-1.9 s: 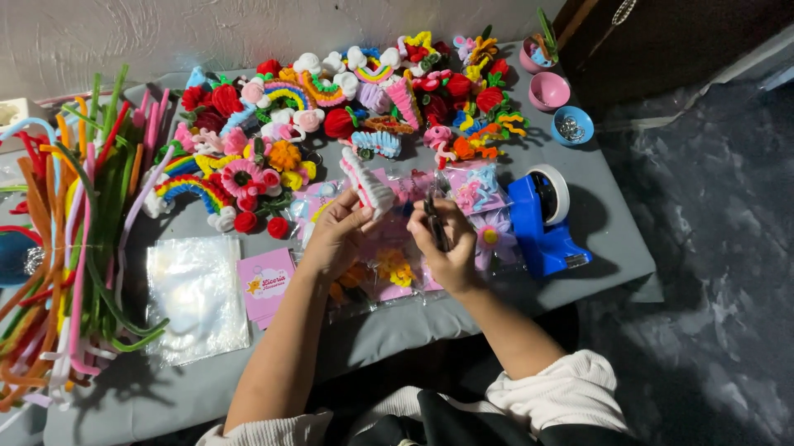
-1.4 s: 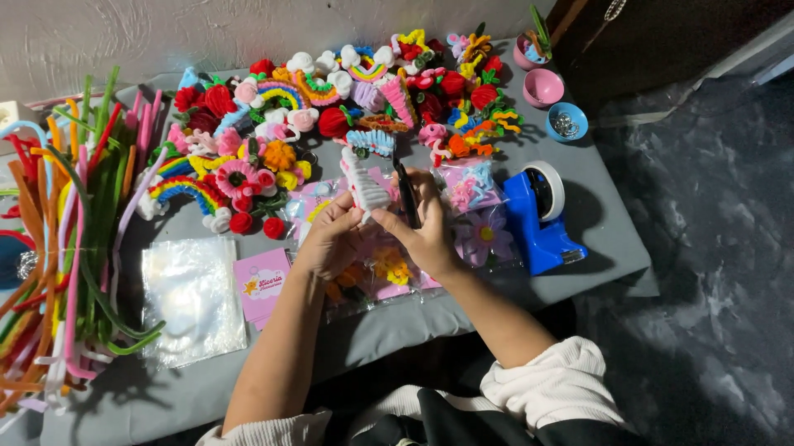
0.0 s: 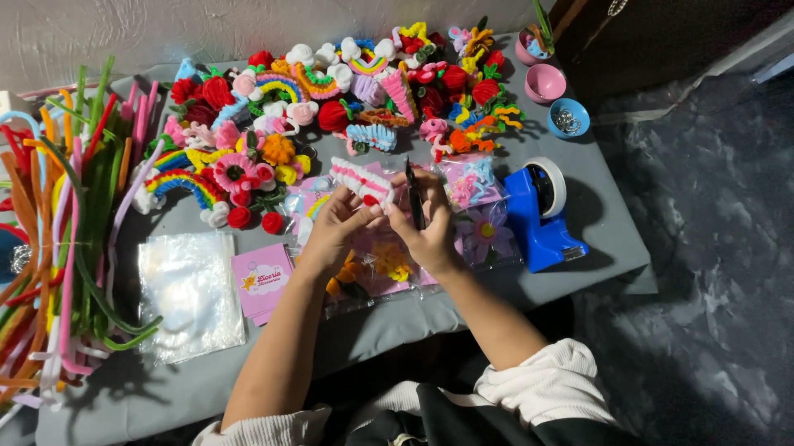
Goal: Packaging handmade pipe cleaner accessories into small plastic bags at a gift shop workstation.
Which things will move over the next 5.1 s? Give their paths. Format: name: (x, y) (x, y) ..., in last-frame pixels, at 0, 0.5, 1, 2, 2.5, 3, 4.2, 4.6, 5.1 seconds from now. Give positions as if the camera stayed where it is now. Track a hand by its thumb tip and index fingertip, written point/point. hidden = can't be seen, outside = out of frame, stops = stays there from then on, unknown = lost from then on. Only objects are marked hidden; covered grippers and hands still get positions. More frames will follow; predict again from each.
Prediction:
white and pink pipe cleaner cake slice with red cherry: (363, 183) (362, 191) (366, 194) (375, 202) stops
black pliers: (414, 196) (434, 195) (430, 215) (447, 235) stops
left hand: (374, 210)/(368, 183) (384, 217)/(372, 200) (382, 220)/(376, 200) (390, 235)/(386, 214) stops
right hand: (386, 206)/(403, 178) (415, 204)/(420, 183) (414, 229)/(426, 202) (444, 244)/(449, 215) (444, 244)/(448, 217) (445, 243)/(448, 221) (446, 254)/(444, 221) stops

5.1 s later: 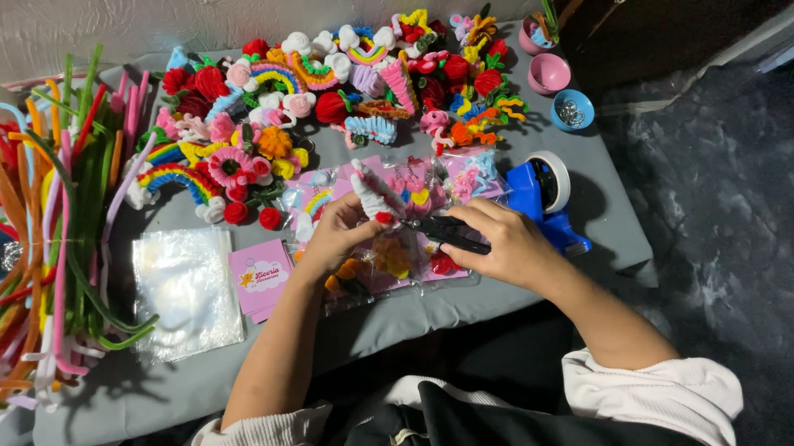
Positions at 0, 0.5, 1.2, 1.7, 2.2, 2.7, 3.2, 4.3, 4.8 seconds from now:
white and pink pipe cleaner cake slice with red cherry: (377, 198) (377, 199) (373, 202) (387, 205) (385, 199) (370, 195) (339, 182) (348, 180) (349, 182)
black pliers: (450, 232) (451, 239) (433, 256) (467, 248) (595, 170) (593, 180) stops
left hand: (390, 229)/(386, 207) (390, 229)/(386, 206) (388, 230)/(385, 211) (395, 239)/(390, 222) (392, 226)/(383, 215) (381, 214)/(363, 217) (363, 192)/(352, 207) (355, 181)/(352, 194) (353, 181)/(351, 196)
right hand: (446, 247)/(444, 218) (444, 253)/(438, 235) (442, 250)/(425, 278) (484, 256)/(471, 273) (590, 181)/(605, 165) (672, 166)/(681, 150) (366, 205)/(360, 169) (366, 201)/(367, 172) (395, 174)/(379, 144)

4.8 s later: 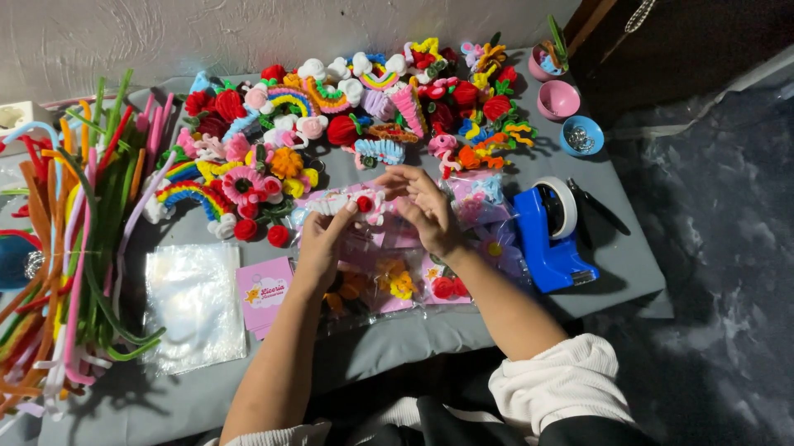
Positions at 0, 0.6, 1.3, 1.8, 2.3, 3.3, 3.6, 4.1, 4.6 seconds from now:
white and pink pipe cleaner cake slice with red cherry: (352, 204) (398, 168) (411, 156) (430, 152) (408, 162) (396, 171) stops
clear plastic bag with pink logo card: hidden (361, 230) (356, 229) (352, 224) (305, 184) (302, 182) (303, 182) (317, 185) (318, 187)
left hand: (356, 204)/(355, 218) (324, 189)/(322, 181) (342, 205)/(343, 200) (334, 198)/(331, 197) (263, 183)/(268, 186) (261, 186)/(265, 187) (261, 186)/(265, 187) (275, 186)/(278, 192) (280, 187)/(286, 186)
right hand: (397, 199)/(383, 169) (413, 171)/(405, 158) (433, 146)/(422, 160) (454, 144)/(446, 137) (421, 156)/(431, 148) (398, 250)/(399, 245) (449, 230)/(454, 233) (684, 223)/(676, 223) (411, 182)/(415, 153)

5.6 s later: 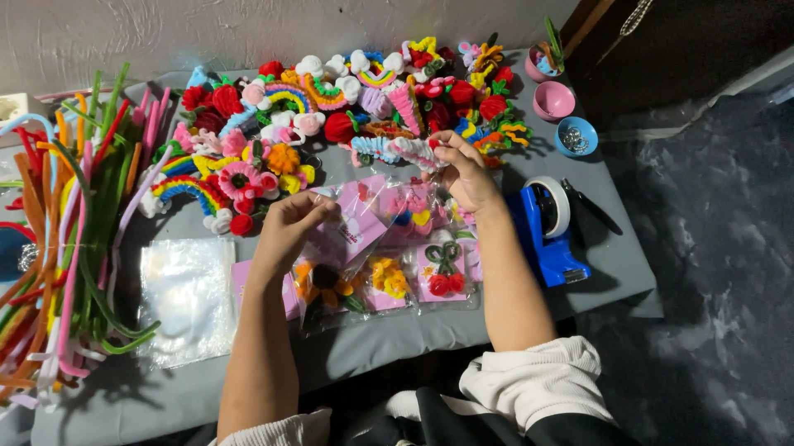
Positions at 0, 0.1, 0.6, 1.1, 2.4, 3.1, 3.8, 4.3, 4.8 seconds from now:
white and pink pipe cleaner cake slice with red cherry: (418, 152) (417, 154) (418, 159) (416, 165) (416, 158) (421, 153) (396, 191) (390, 171) (376, 187)
clear plastic bag with pink logo card: (350, 223) (351, 223) (354, 218) (350, 229) (349, 233) (354, 232) (360, 237) (352, 207) (357, 207)
left hand: (340, 203)/(343, 208) (342, 207)/(341, 207) (342, 203)/(342, 207) (339, 207)/(342, 218) (333, 209)/(336, 226) (333, 208)/(336, 234) (348, 210)/(351, 224) (313, 202)/(326, 175) (314, 184)/(330, 196)
right hand: (435, 149)/(430, 139) (434, 147)/(429, 138) (436, 150)/(429, 141) (428, 162)/(422, 145) (438, 166)/(442, 147) (442, 162)/(445, 141) (403, 177)/(397, 161) (409, 157)/(414, 157) (404, 158)/(400, 169)

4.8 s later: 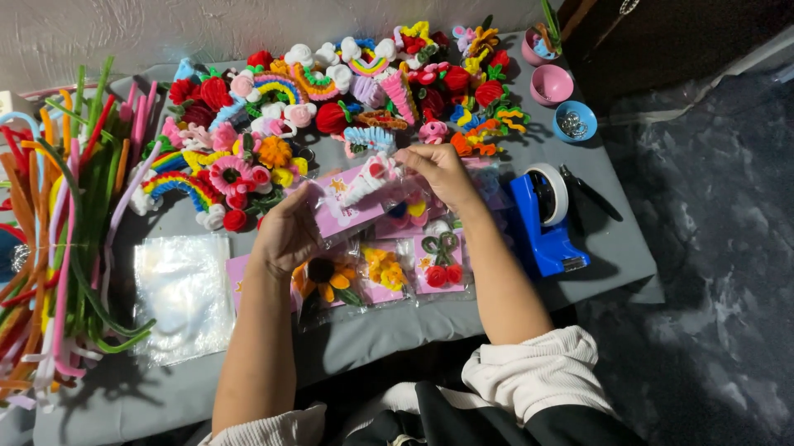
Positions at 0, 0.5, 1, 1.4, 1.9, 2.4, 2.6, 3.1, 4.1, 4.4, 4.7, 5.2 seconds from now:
white and pink pipe cleaner cake slice with red cherry: (368, 181) (348, 187) (343, 189) (342, 203) (345, 198) (351, 199) (354, 202) (359, 204) (357, 208) (332, 185) (355, 184) (360, 230)
clear plastic bag with pink logo card: (350, 202) (346, 200) (344, 200) (347, 208) (349, 205) (352, 202) (353, 203) (359, 206) (359, 209) (337, 186) (349, 184) (361, 226)
left hand: (305, 180)/(322, 191) (304, 178)/(332, 189) (320, 187)/(337, 195) (329, 195)/(344, 197) (328, 201)/(333, 198) (334, 206)/(338, 200) (337, 206)/(343, 209) (321, 174)/(345, 190) (320, 184)/(355, 191) (291, 182)/(329, 178) (293, 177)/(320, 177) (345, 192)/(337, 195)
right hand: (397, 150)/(393, 162) (403, 155)/(373, 165) (416, 148)/(378, 161) (402, 159)/(377, 131) (408, 157)/(379, 129) (432, 136)/(383, 128) (415, 151)/(374, 137) (398, 174)/(381, 172) (386, 183)/(375, 172) (397, 150)/(394, 155) (396, 144)/(394, 148) (393, 184)/(393, 185)

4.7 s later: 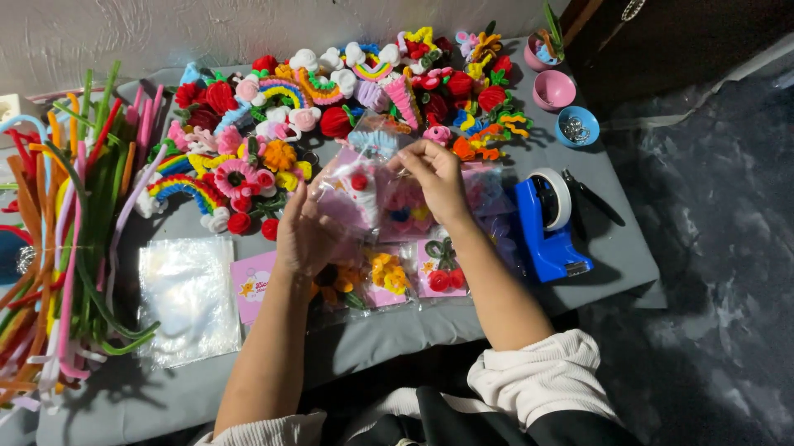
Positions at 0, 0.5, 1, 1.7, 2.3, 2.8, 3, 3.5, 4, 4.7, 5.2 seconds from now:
white and pink pipe cleaner cake slice with red cherry: (359, 190) (364, 235) (376, 245) (380, 186) hidden hidden hidden hidden hidden hidden hidden
clear plastic bag with pink logo card: (352, 190) (365, 231) (379, 245) (380, 186) (383, 218) (383, 226) (382, 227) (380, 227) (378, 230) (382, 230) (384, 227)
left hand: (297, 183)/(324, 182) (349, 198)/(341, 200) (350, 210)/(348, 207) (348, 177)/(346, 173) (353, 239)/(351, 238) (355, 253)/(356, 259) (359, 255)/(357, 255) (353, 256)/(347, 246) (361, 256)/(355, 255) (363, 252)/(364, 256) (360, 248)/(361, 252)
right hand: (399, 150)/(398, 154) (397, 190)/(396, 191) (420, 205)/(415, 201) (421, 166)/(430, 149) (425, 225)/(431, 214) (420, 238)/(427, 230) (419, 238)/(427, 232) (421, 234)/(430, 228) (416, 237)/(426, 228) (421, 237)/(431, 229) (495, 237)/(503, 234)

